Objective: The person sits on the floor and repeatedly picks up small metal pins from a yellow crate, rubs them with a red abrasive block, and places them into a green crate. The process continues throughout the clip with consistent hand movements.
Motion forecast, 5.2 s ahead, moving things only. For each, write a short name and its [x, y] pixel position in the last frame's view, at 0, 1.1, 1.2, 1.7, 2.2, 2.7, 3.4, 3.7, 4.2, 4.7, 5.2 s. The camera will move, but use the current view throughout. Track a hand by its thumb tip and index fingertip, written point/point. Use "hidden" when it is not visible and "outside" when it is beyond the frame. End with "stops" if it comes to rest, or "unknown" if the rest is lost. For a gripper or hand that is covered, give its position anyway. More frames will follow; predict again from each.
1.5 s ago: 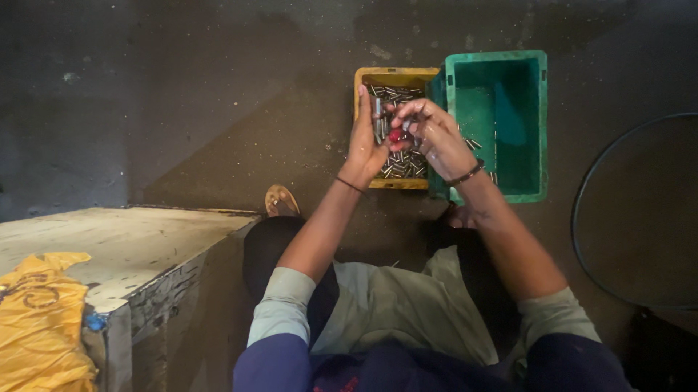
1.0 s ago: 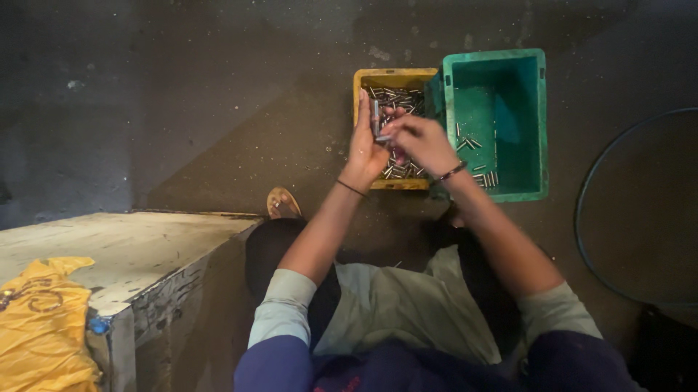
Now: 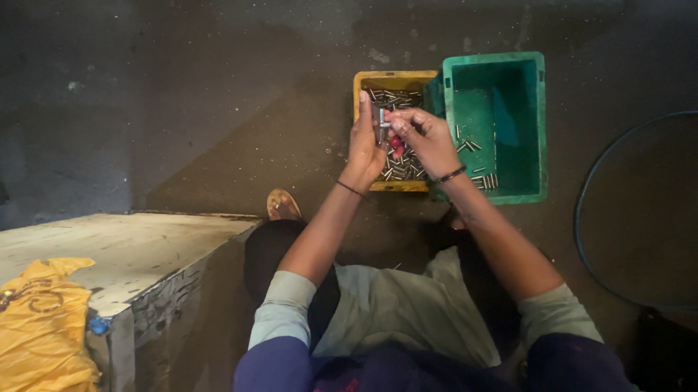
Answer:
grey metal gauge block: [380, 124] [382, 122] [384, 124] [372, 117] [383, 121] [374, 114] [389, 121] [386, 119] [393, 121] [389, 121] [396, 123]
handful of small metal pins: hidden hidden hidden [413, 143] [411, 131] [412, 136] [412, 139] [412, 131] stops
left hand: [361, 95]/[384, 113] [362, 93]/[391, 111] [364, 97]/[395, 116] [354, 93]/[381, 106] [371, 97]/[401, 106] [358, 97]/[383, 106] [372, 96]/[400, 109] [369, 95]/[389, 104] [376, 98]/[393, 110] [372, 96]/[388, 110] [378, 100]/[392, 113]
right hand: [395, 123]/[389, 120] [401, 126]/[395, 119] [399, 128]/[392, 121] [409, 121]/[401, 126] [389, 133]/[402, 120] [404, 121]/[399, 115] [405, 121]/[400, 119] [412, 115]/[407, 107] [409, 118]/[408, 106] stops

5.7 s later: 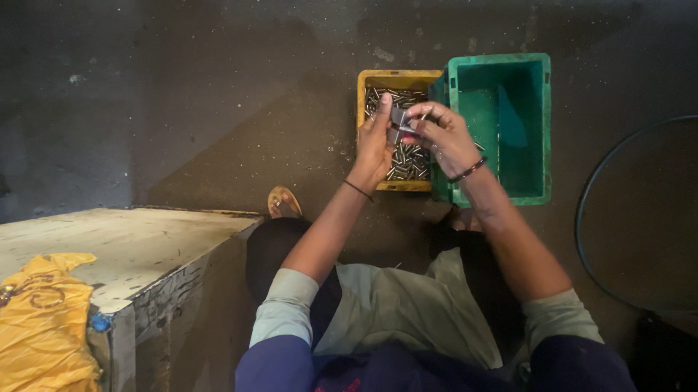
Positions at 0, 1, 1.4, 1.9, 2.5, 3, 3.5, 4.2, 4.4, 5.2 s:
grey metal gauge block: [397, 124] [387, 120] [388, 117] [392, 119] [383, 114] [392, 124] [392, 126] [377, 117] [382, 121] [383, 114]
left hand: [383, 100]/[393, 116] [374, 96]/[408, 98] [370, 94]/[406, 101] [371, 93]/[405, 101] [367, 95]/[397, 102] [380, 98]/[400, 114] [380, 95]/[401, 114] [361, 99]/[376, 117] [369, 101]/[385, 120] [369, 92]/[382, 111]
right hand: [412, 123]/[410, 115] [396, 132]/[405, 115] [410, 119]/[402, 114] [414, 113]/[405, 118] [404, 127]/[399, 118] [406, 129]/[403, 122] [403, 128]/[400, 122] [442, 100]/[436, 93] [459, 116]/[469, 99] [440, 155]/[455, 139]

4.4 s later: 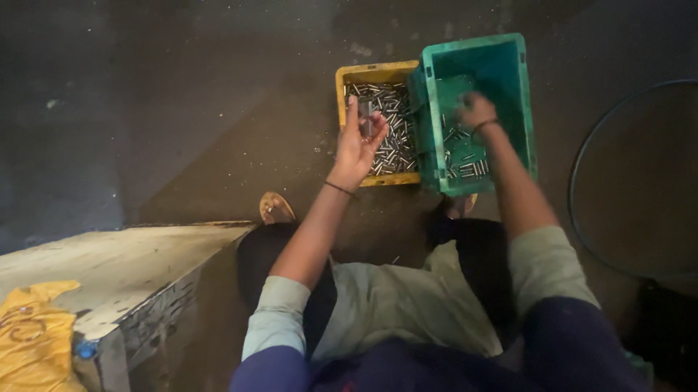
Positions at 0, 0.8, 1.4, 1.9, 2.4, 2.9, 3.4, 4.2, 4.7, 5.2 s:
grey metal gauge block: [365, 117] [365, 110] [362, 111] [361, 113] [361, 106] [389, 99] [369, 104] [375, 120] [366, 113] [360, 110]
handful of small metal pins: hidden hidden hidden hidden [471, 98] [414, 123] [380, 129] [380, 145] [376, 136] [371, 134]
left hand: [350, 98]/[368, 115] [349, 89]/[365, 106] [347, 91]/[365, 106] [347, 92]/[361, 109] [345, 87]/[363, 104] [367, 99]/[388, 99] [355, 106]/[375, 107] [354, 100]/[381, 115] [344, 98]/[370, 113] [336, 100]/[365, 110]
right hand: [443, 104]/[452, 86] [428, 145]/[442, 127] [442, 119]/[443, 128] [429, 122]/[432, 128] [469, 81]/[475, 73] [427, 104]/[418, 100] [418, 95]/[408, 87] [392, 117]/[387, 112] [400, 106]/[391, 117] [378, 136]/[374, 130]

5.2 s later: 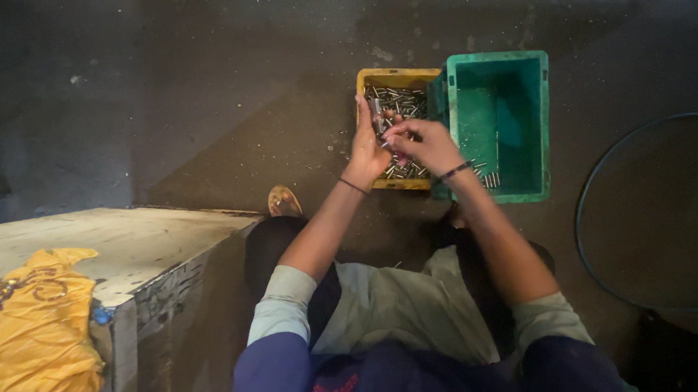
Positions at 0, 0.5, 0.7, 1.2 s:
grey metal gauge block: [376, 113] [386, 124] [387, 126] [372, 119]
left hand: [355, 100]/[382, 113] [368, 97]/[391, 116] [370, 97]/[388, 120] [354, 95]/[377, 107]
right hand: [392, 140]/[388, 134] [402, 125]/[395, 119] [399, 125]/[393, 121] [425, 110]/[411, 121]

